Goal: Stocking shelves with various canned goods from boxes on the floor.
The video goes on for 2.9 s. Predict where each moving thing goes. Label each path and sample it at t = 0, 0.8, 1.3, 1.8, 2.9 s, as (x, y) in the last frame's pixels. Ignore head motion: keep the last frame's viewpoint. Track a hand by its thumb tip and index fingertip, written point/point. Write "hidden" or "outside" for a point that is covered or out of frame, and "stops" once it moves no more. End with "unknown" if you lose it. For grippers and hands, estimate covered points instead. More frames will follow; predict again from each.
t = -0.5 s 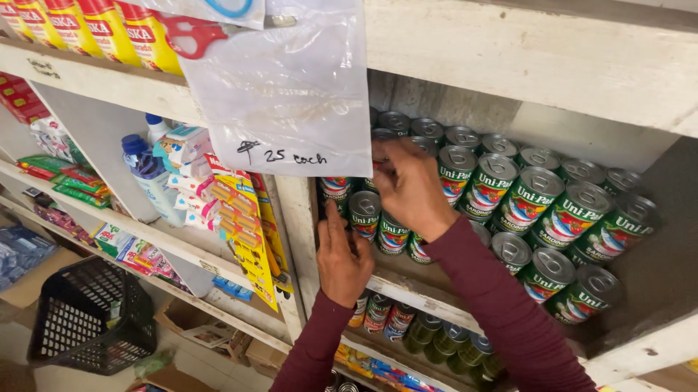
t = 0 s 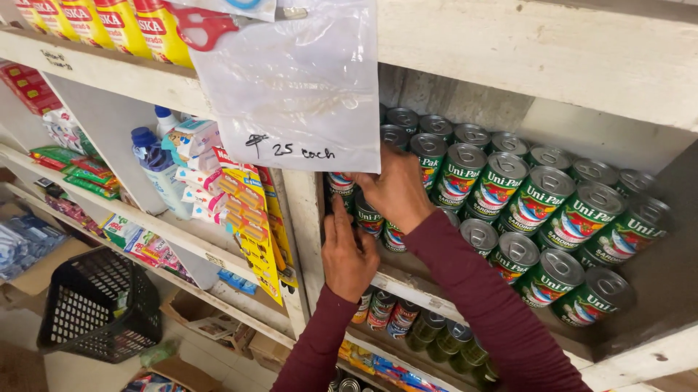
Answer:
right hand: (352, 171)/(355, 150) (349, 175)/(354, 153) (336, 170)/(358, 134) (342, 169)/(346, 153) (344, 172)/(350, 160)

